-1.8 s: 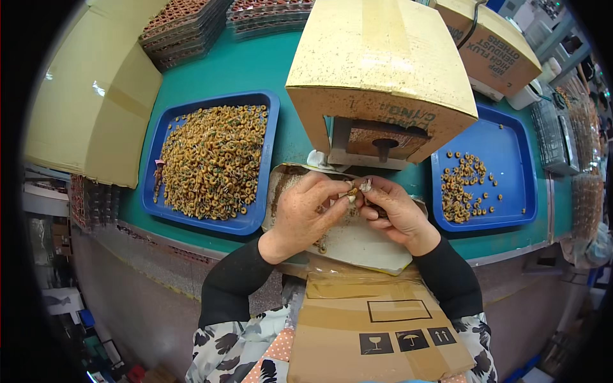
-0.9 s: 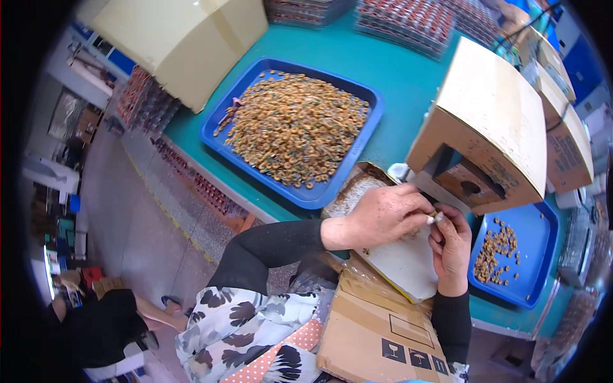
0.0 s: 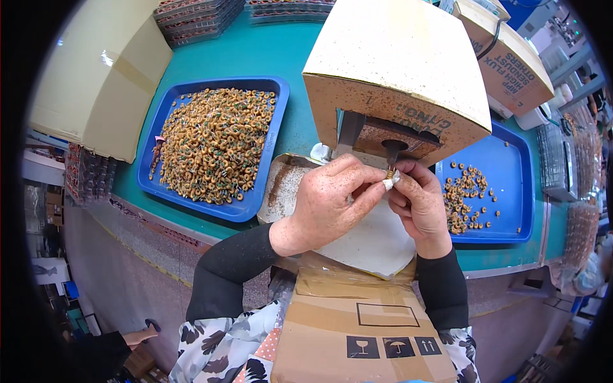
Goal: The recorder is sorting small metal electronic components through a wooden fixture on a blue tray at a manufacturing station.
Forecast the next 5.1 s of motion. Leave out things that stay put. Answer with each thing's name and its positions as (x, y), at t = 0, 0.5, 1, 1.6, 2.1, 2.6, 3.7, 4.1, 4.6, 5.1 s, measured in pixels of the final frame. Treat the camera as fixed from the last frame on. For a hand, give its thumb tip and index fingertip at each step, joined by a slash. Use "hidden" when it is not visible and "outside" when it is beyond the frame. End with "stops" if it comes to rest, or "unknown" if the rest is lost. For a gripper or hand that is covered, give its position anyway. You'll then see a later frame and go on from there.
small copper-wound ring coil: hidden hidden hidden hidden hidden hidden (368, 175) (380, 180) (391, 173) (391, 172)
left hand: (381, 188)/(381, 179) (381, 180)/(378, 174) (378, 185)/(376, 179) (378, 179)/(374, 175) (379, 187)/(373, 181) (368, 192)/(369, 181) (360, 189)/(359, 176) (368, 192)/(371, 181) (380, 186)/(382, 177) (380, 185)/(380, 178)
right hand: (395, 175)/(391, 168) (397, 171)/(394, 164) (393, 175)/(393, 169) (394, 171)/(390, 162) (392, 174)/(387, 169) (394, 168)/(372, 169) (385, 176)/(375, 169) (389, 179)/(386, 168) (396, 174)/(392, 166) (399, 173)/(394, 166)

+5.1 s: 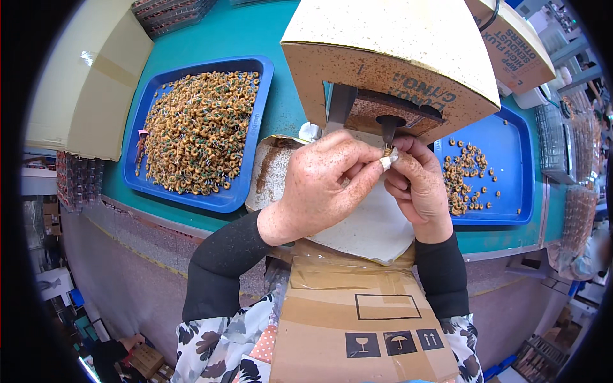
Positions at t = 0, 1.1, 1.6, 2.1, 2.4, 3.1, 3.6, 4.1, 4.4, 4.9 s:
small copper-wound ring coil: hidden hidden hidden hidden (374, 162) (379, 162) (387, 154) (389, 149) (384, 155) (385, 150)
left hand: (376, 167)/(376, 159) (378, 166)/(370, 161) (334, 130)/(358, 144) (364, 170)/(363, 157) (362, 169)/(360, 155) (370, 180)/(368, 167) (377, 168)/(376, 159) (379, 163)/(377, 154) (375, 171)/(373, 162) (374, 163)/(369, 157)
right hand: (396, 153)/(390, 145) (393, 152)/(389, 144) (395, 146)/(367, 145) (393, 145)/(363, 146) (384, 159)/(379, 149) (387, 159)/(382, 150) (395, 152)/(388, 145) (397, 150)/(390, 140) (392, 155)/(386, 147) (392, 151)/(387, 142)

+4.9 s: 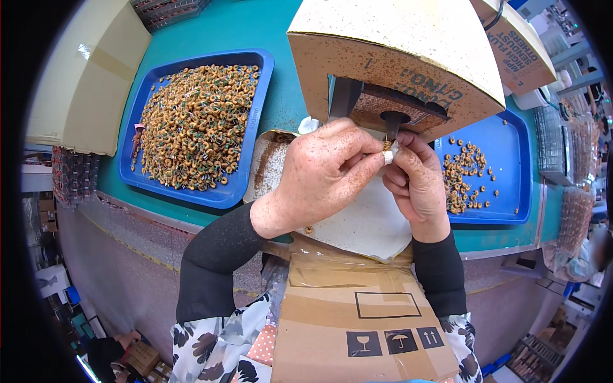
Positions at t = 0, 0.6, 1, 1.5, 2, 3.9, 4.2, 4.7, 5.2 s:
small copper-wound ring coil: hidden hidden hidden hidden (378, 165) (386, 149) (387, 144) (386, 149) hidden
handful of copper-wound ring coils: hidden hidden (340, 153) (334, 159) hidden hidden hidden (341, 170) (337, 166)
left hand: (377, 160)/(372, 153) (379, 169)/(370, 159) (344, 137)/(361, 137) (366, 165)/(362, 153) (364, 165)/(367, 173) (376, 164)/(375, 156) (376, 159)/(373, 153) (378, 164)/(371, 158) (362, 144)/(369, 141)
right hand: (394, 148)/(389, 138) (393, 156)/(386, 145) (400, 144)/(374, 140) (392, 145)/(368, 138) (385, 164)/(376, 150) (395, 151)/(390, 141) (396, 148)/(390, 136) (393, 151)/(386, 141) (401, 142)/(371, 142)

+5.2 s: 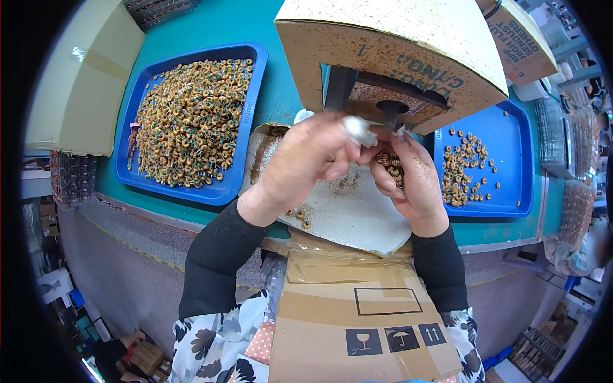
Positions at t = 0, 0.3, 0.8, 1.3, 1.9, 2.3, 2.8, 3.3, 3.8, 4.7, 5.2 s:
small copper-wound ring coil: hidden hidden hidden (373, 152) (377, 148) (386, 141) (388, 134) (384, 140) (385, 134) hidden hidden
handful of copper-wound ring coils: (392, 168) (388, 174) (390, 168) hidden hidden hidden hidden hidden hidden (393, 169) (384, 178)
handful of copper-wound ring coils: (332, 159) (330, 157) (326, 154) (323, 158) hidden hidden hidden hidden hidden hidden (356, 177)
left hand: (357, 135)/(365, 132) (370, 170)/(379, 150) (359, 167)/(356, 157) (362, 154)/(359, 142) (364, 163)/(366, 149) (375, 157)/(376, 146) (377, 151)/(377, 142) (374, 155)/(372, 147) (376, 150)/(370, 144) (372, 163)/(374, 146) (370, 177)/(370, 163)
right hand: (399, 132)/(368, 134) (397, 132)/(357, 138) (395, 134)/(363, 133) (383, 149)/(381, 139) (384, 149)/(382, 136) (393, 142)/(390, 131) (397, 139)/(391, 127) (392, 141)/(387, 131) (393, 137)/(387, 127) (404, 128)/(369, 135) (390, 134)/(359, 150)

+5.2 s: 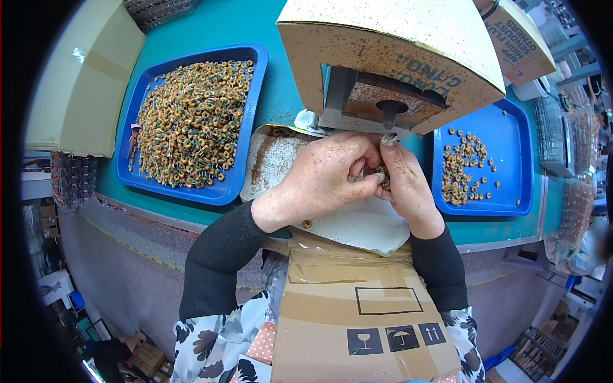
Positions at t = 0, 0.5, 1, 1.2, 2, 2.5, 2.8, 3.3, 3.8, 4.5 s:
small copper-wound ring coil: hidden (369, 141) (375, 145) (384, 144) (387, 135) (383, 139) (383, 135) (384, 132) (379, 145) hidden
handful of copper-wound ring coils: (356, 176) (328, 147) hidden hidden hidden hidden hidden (341, 152) (337, 157) hidden
left hand: (370, 176)/(370, 163) (358, 153)/(350, 139) (364, 161)/(362, 149) (371, 159)/(372, 148) (376, 150)/(374, 141) (372, 155)/(370, 148) (371, 150)/(367, 145) (376, 147)/(367, 144) (375, 154)/(363, 151) (364, 166)/(368, 147)
right hand: (390, 134)/(360, 150) (379, 145)/(368, 133) (383, 150)/(375, 130) (390, 145)/(386, 133) (396, 139)/(391, 128) (392, 141)/(388, 131) (392, 139)/(388, 129) (392, 137)/(387, 129) (389, 144)/(383, 133) (389, 133)/(363, 132)

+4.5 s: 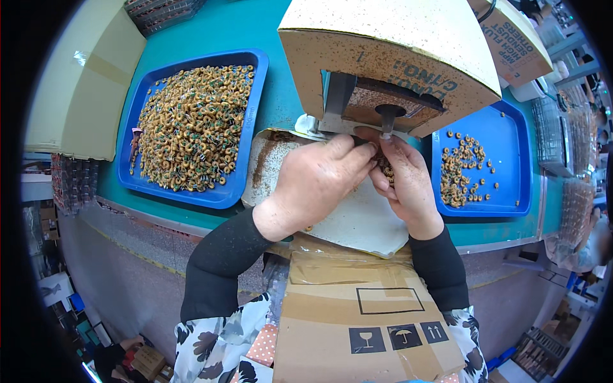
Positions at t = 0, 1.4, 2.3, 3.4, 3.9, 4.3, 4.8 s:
handful of copper-wound ring coils: hidden (344, 169) (339, 167) (334, 156) (340, 166) (324, 153) (329, 167)
left hand: (364, 169)/(367, 151) (377, 159)/(376, 148) (371, 157)/(369, 150) (373, 157)/(361, 152) (370, 166)/(373, 150) (356, 171)/(358, 158) (363, 168)/(358, 153)
right hand: (388, 136)/(363, 136) (395, 145)/(390, 135) (390, 144)/(386, 135) (387, 146)/(375, 140) (394, 135)/(363, 133) (380, 149)/(361, 148) (381, 152)/(377, 141)

